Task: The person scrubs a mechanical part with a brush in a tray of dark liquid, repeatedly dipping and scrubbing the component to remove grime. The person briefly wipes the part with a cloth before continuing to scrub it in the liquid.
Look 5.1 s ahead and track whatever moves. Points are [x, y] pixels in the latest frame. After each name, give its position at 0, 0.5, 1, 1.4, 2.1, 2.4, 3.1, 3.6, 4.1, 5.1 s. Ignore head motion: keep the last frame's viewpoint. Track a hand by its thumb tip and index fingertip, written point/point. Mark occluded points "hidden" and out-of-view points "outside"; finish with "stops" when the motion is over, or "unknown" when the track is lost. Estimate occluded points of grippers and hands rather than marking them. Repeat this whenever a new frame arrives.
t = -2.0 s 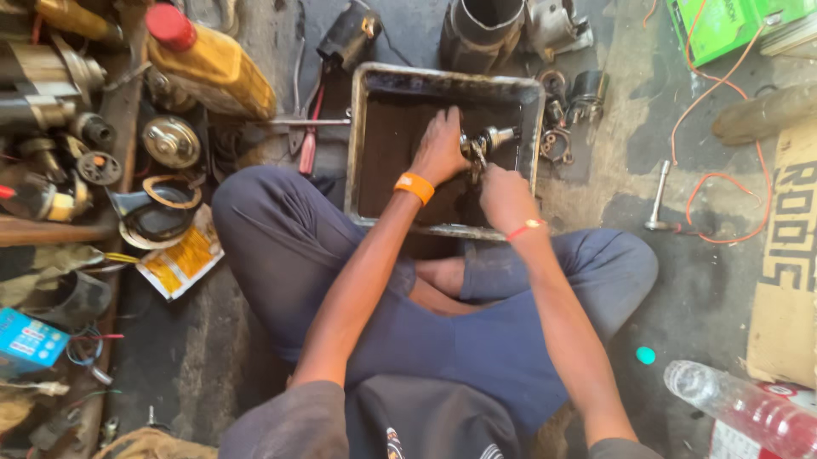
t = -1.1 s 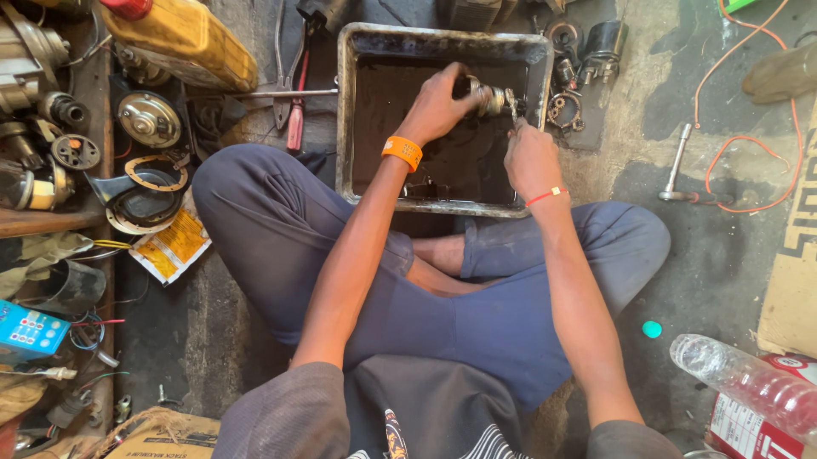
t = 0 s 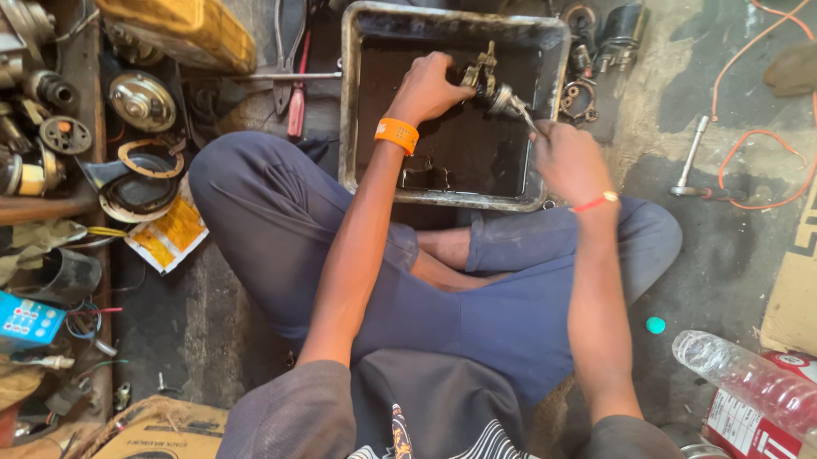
small cleaning brush: [526, 116] [496, 137] [493, 103] [489, 93] [476, 143] [531, 91] [526, 97] [525, 98] [497, 152] [524, 104]
left hand: [472, 90]/[447, 61] [480, 83]/[459, 84] [482, 91]/[460, 67] [477, 101]/[457, 80] [464, 113]/[475, 46] [463, 98]/[479, 49] [483, 92]/[484, 48] [492, 69]/[453, 71] [483, 73]/[453, 92] [488, 76]/[481, 49]
right hand: [538, 131]/[537, 129] [514, 157]/[507, 140] [501, 127]/[500, 122] [498, 127]/[501, 132] [485, 152]/[486, 146] [541, 116]/[539, 114] [533, 116]/[532, 112] [530, 115]/[529, 112] [513, 162]/[513, 160] [530, 132]/[534, 123]

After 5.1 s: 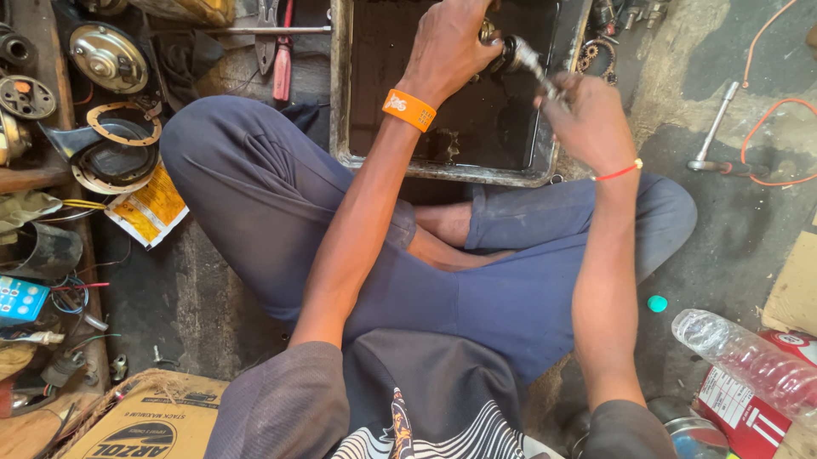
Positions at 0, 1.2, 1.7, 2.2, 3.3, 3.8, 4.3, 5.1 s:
metal starter drive gear assembly: [498, 46] [493, 76] [495, 59] [497, 66] [496, 45] stops
small cleaning brush: [536, 69] [501, 95] [491, 79] [501, 106] [499, 126] [513, 120] [538, 56] [489, 132]
left hand: [497, 36]/[490, 3] [463, 105]/[468, 61] [463, 94]/[479, 42] [456, 77]/[485, 36] [497, 25]/[458, 52] [501, 64]/[475, 19] [496, 80]/[483, 27] [498, 62]/[473, 17]
right hand: [541, 102]/[547, 91] [514, 115]/[505, 94] [506, 106]/[499, 83] [516, 127]/[514, 107] [514, 145]/[513, 122] [526, 138]/[531, 117] [551, 74]/[550, 74] [502, 150]/[509, 139]

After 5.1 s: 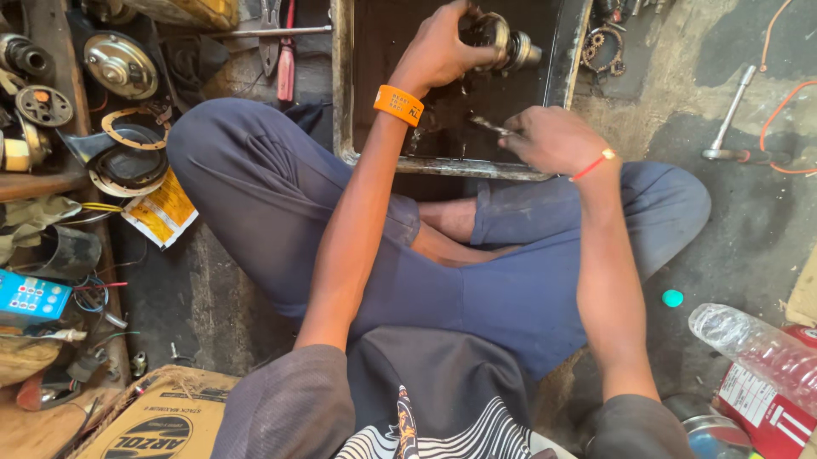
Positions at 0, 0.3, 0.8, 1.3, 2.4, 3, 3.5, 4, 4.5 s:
metal starter drive gear assembly: [498, 43] [491, 57] [500, 52] [492, 44] [500, 8] [473, 36] [494, 20] [483, 13] [485, 9]
small cleaning brush: [493, 126] [534, 61] [509, 65] [502, 60] [493, 118] [496, 118] [491, 127] [494, 51] [491, 42]
left hand: [500, 55]/[475, 11] [478, 85]/[479, 13] [488, 72]/[479, 23] [487, 68]/[479, 28] [491, 18]/outside [454, 6]/outside [467, 50]/outside [461, 48]/outside [460, 31]/outside
right hand: [506, 143]/[513, 133] [548, 87]/[545, 79] [507, 84]/[510, 86] [497, 81]/[502, 90] [514, 134]/[509, 119] [520, 127]/[509, 126] [504, 138]/[505, 119] [511, 71]/[511, 77] [511, 70]/[511, 77]

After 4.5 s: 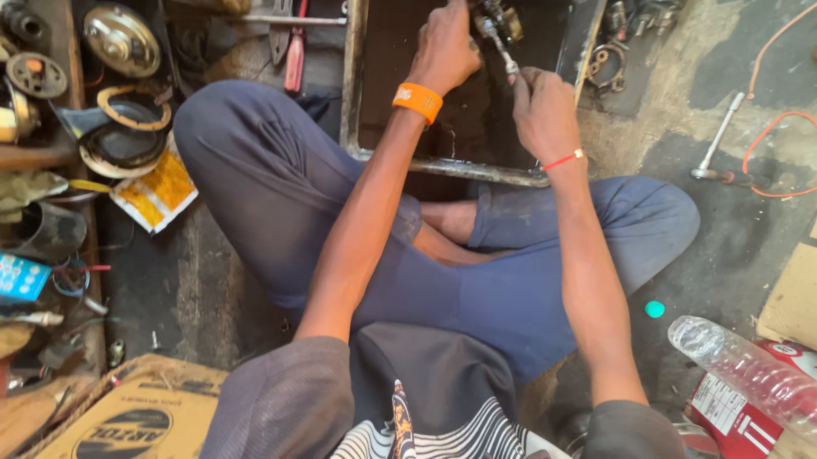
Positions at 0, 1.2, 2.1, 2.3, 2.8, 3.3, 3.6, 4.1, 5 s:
metal starter drive gear assembly: [495, 23] [504, 35] [507, 38] [507, 31] [506, 42] [498, 35] stops
small cleaning brush: [503, 54] [505, 63] [511, 75] [508, 69] [513, 74] [512, 76] [496, 113] [504, 103] [503, 61]
left hand: [469, 41]/[466, 6] [475, 63]/outside [485, 79]/[485, 11] [475, 63]/outside [475, 59]/outside [471, 61]/outside [471, 66]/outside [480, 71]/outside [480, 62]/outside
right hand: [521, 82]/[519, 89] [520, 85]/[522, 92] [521, 87]/[523, 94] [522, 86]/[522, 96] [523, 89]/[522, 102] [524, 95]/[526, 107] [519, 123]/[523, 129] [523, 116]/[524, 114] [521, 87]/[514, 64]

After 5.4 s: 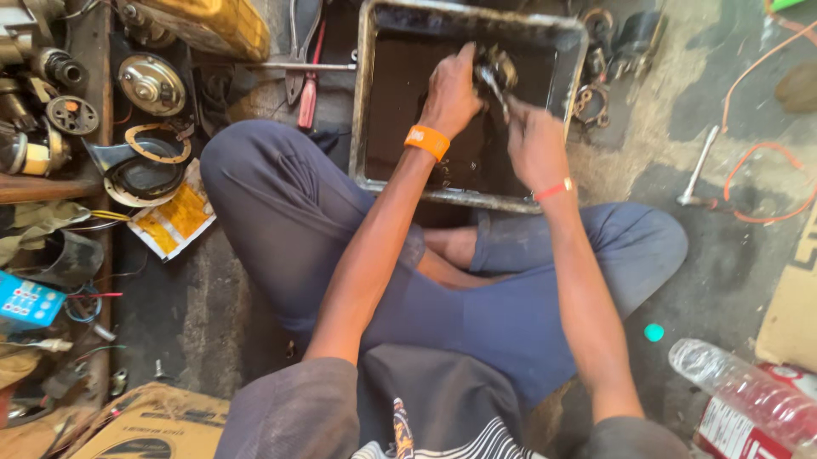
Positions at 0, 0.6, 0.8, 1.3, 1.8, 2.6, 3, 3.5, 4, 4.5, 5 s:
metal starter drive gear assembly: [494, 70] [491, 83] [491, 69] [499, 74] [496, 78] [493, 69] [489, 58] [501, 86] [496, 68] [469, 84] [474, 85]
small cleaning brush: [497, 92] [501, 102] [508, 136] [513, 96] [499, 91] [507, 131] [502, 134] [510, 140] [501, 140] [500, 154] [498, 154]
left hand: [483, 98]/[473, 45] [478, 99]/[481, 53] [473, 87]/[465, 48] [479, 102]/[477, 47] [478, 91]/[474, 58] [478, 97]/[467, 47] [471, 85]/[473, 25] [495, 119]/[504, 52] [505, 71]/[488, 39] [458, 77]/[444, 41] [448, 70]/[446, 48]
right hand: [516, 113]/[510, 94] [517, 119]/[514, 103] [516, 149]/[517, 141] [526, 119]/[525, 103] [507, 122]/[507, 124] [520, 147]/[517, 147] [516, 145]/[516, 141] [513, 145]/[515, 138] [512, 148]/[513, 141] [511, 169]/[512, 151] [510, 169]/[511, 150]

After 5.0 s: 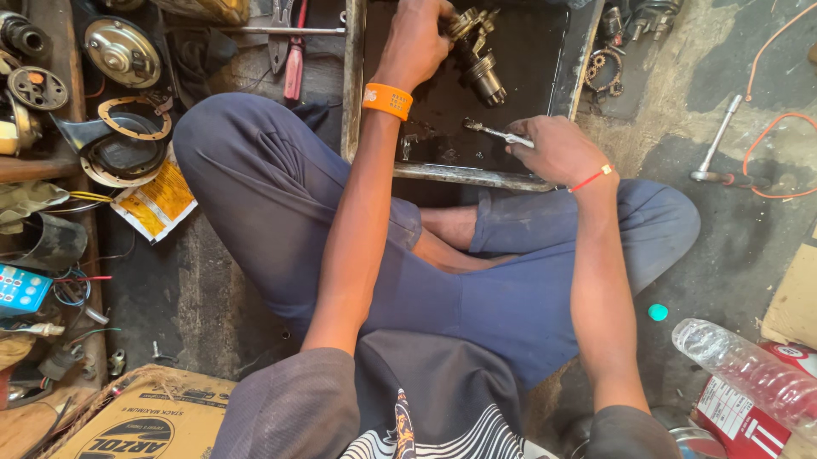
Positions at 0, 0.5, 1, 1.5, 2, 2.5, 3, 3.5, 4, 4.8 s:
metal starter drive gear assembly: [474, 54] [459, 61] [479, 56] [486, 55] [475, 59] [455, 69] [482, 65] [482, 63] [488, 64] [527, 68]
small cleaning brush: [498, 133] [498, 132] [489, 136] [501, 23] [551, 49] [494, 92] [502, 30] [503, 27] [494, 35] [548, 52]
left hand: [446, 37]/[443, 12] [448, 60]/[451, 16] [471, 31]/[464, 5] [468, 40]/[473, 15] [459, 73]/[449, 16] [446, 59]/[426, 24] [489, 52]/[464, 16] [483, 52]/[461, 16] [483, 43]/[478, 0] [520, 57]/[516, 25]
right hand: [510, 149]/[512, 128] [509, 147]/[511, 127] [500, 151]/[501, 133] [517, 61]/[515, 29] [564, 77]/[562, 54] [512, 110]/[511, 107] [517, 69]/[517, 43] [514, 76]/[513, 46] [513, 77]/[513, 50] [558, 82]/[556, 81]

